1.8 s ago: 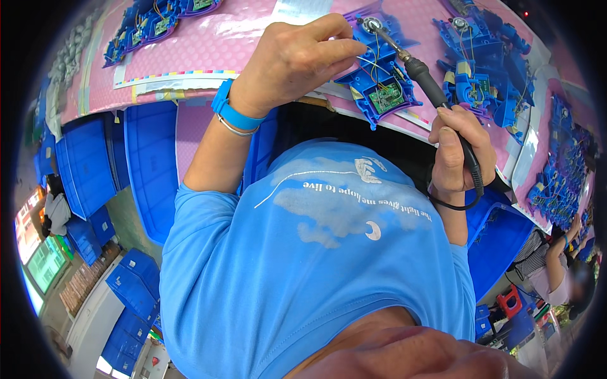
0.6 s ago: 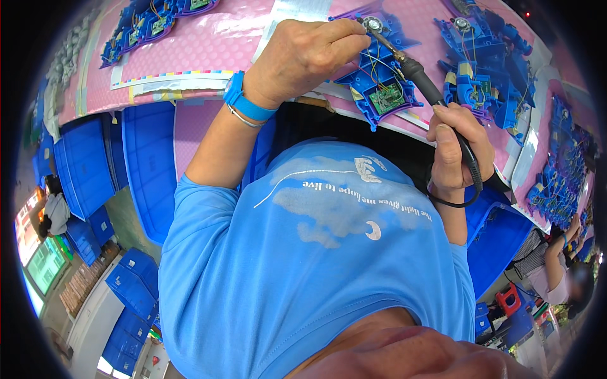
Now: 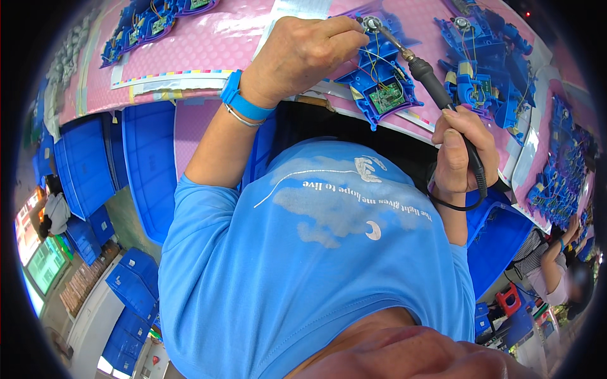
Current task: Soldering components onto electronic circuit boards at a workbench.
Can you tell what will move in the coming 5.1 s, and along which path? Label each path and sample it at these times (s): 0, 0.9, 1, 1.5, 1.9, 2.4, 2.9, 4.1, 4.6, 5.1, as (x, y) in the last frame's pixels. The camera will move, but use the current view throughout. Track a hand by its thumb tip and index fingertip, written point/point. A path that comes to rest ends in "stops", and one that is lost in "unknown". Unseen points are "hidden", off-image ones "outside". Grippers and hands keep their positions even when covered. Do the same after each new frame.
soldering iron: (426, 76) (479, 93) (487, 102) (522, 98) (514, 76) (536, 100) (440, 55) (409, 75) (407, 71) (400, 65)
blue plastic housing with circuit board: (379, 68) (379, 47) (327, 10) outside (191, 6) stops
blue plastic housing with circuit board: (470, 59) (470, 59) (470, 59) (470, 59) (470, 62) (476, 68) (379, 56) stops
thin solder wire: (371, 54) hidden hidden hidden (442, 42) (443, 50) hidden (330, 35) (331, 34) (320, 33)
left hand: (352, 51)/(360, 42) (338, 42)/(363, 38) (300, 1)/outside outside (427, 43)/(443, 37) (418, 44)/(430, 42) (333, 71)/(340, 48) (334, 37)/(332, 9) (331, 35)/(333, 7) (315, 34)/outside
right hand: (446, 133)/(448, 110) (488, 153)/(494, 133) (496, 161)/(501, 139) (492, 132)/(507, 127) (459, 93)/(493, 89) (472, 108)/(513, 115) (374, 122)/(417, 92) (428, 130)/(426, 108) (428, 128)/(427, 107) (426, 120)/(424, 99)

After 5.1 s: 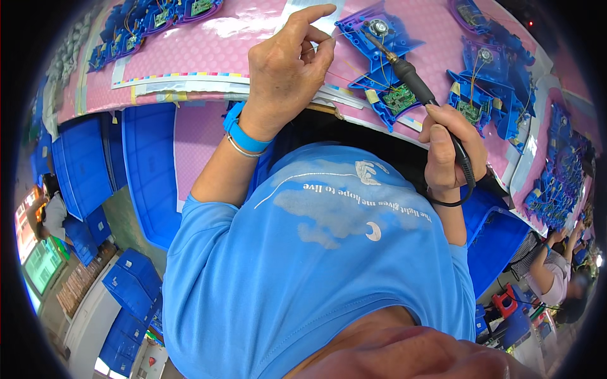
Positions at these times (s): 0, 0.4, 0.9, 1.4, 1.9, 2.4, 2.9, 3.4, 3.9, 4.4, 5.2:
soldering iron: (409, 76) (406, 74) (406, 75) (410, 74) (406, 73) (410, 74) (413, 77) (422, 81) (428, 84) (424, 80) (421, 79)
thin solder wire: (331, 40) (334, 38) (341, 46) (346, 53) (351, 60) (353, 56) (352, 56) (357, 77) (363, 71) (370, 64) (370, 62)
left hand: (325, 40)/(328, 5) (333, 38)/(339, 1) (313, 52)/(321, 39) (337, 67)/(353, 59) (344, 55)/(348, 45) (344, 54)/(347, 45) (343, 54)/(349, 43) (327, 75)/(352, 69) (342, 74)/(357, 65) (361, 60)/(369, 46) (361, 59)/(368, 45)
right hand: (431, 129)/(430, 110) (434, 124)/(429, 101) (435, 124)/(431, 99) (434, 127)/(433, 106) (434, 122)/(430, 99) (434, 126)/(432, 105) (436, 129)/(436, 108) (445, 136)/(443, 117) (451, 142)/(452, 120) (451, 137)/(448, 110) (448, 135)/(445, 108)

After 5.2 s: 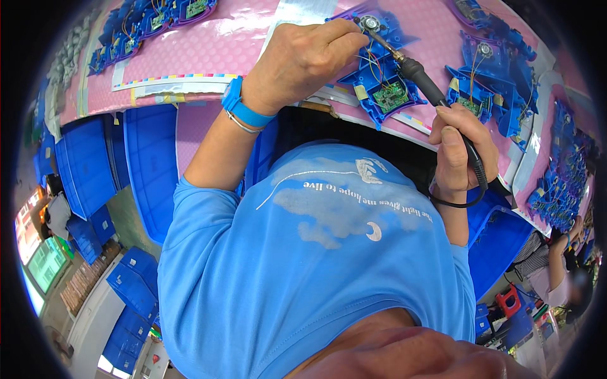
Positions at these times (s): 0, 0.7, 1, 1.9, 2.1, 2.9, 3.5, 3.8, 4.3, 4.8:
soldering iron: (417, 75) (416, 74) (423, 76) (433, 80) (441, 83) (474, 99) (523, 114) (526, 127) (439, 66) (463, 83)
blue plastic housing with circuit board: (378, 63) (378, 63) (378, 63) (378, 63) (378, 66) outside outside stops
blue plastic housing with circuit board: (476, 81) (476, 81) (476, 81) (476, 81) (476, 81) (476, 81) (476, 83) (460, 82) (391, 67) (395, 69)
thin solder wire: (365, 59) (366, 58) (366, 58) (348, 57) (344, 57) hidden hidden hidden hidden hidden
left hand: (356, 56)/(362, 42) (356, 56)/(360, 42) (356, 55)/(361, 42) (354, 58)/(366, 42) (340, 63)/(353, 49) outside (436, 72)/(464, 79) (425, 72)/(450, 74) (354, 86)/(362, 59) (380, 45)/(388, 34)
right hand: (445, 132)/(442, 105) (444, 131)/(439, 104) (447, 137)/(447, 115) (456, 138)/(456, 118) (462, 146)/(465, 122) (484, 152)/(489, 135) (515, 162)/(523, 147) (510, 169)/(518, 154) (410, 116)/(429, 93) (453, 134)/(461, 123)

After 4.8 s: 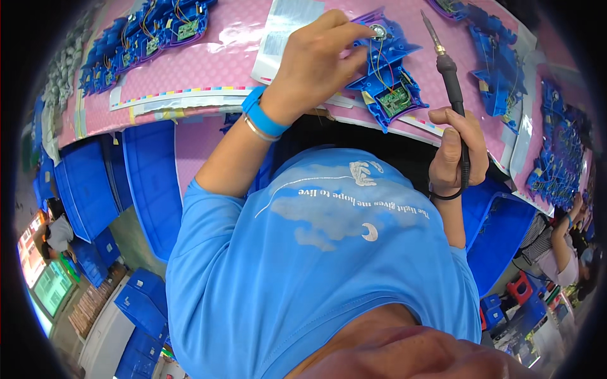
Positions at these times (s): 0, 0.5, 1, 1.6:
soldering iron: (449, 74) (450, 82) (454, 86) (424, 86)
thin solder wire: hidden (332, 47) (354, 70) (358, 39)
left hand: (367, 47)/(374, 36) (338, 57)/(340, 47) (344, 62)/(357, 51) (343, 46)/(351, 10)
right hand: (446, 124)/(452, 112) (458, 141)/(460, 118) (462, 151)/(463, 126) (445, 148)/(444, 120)

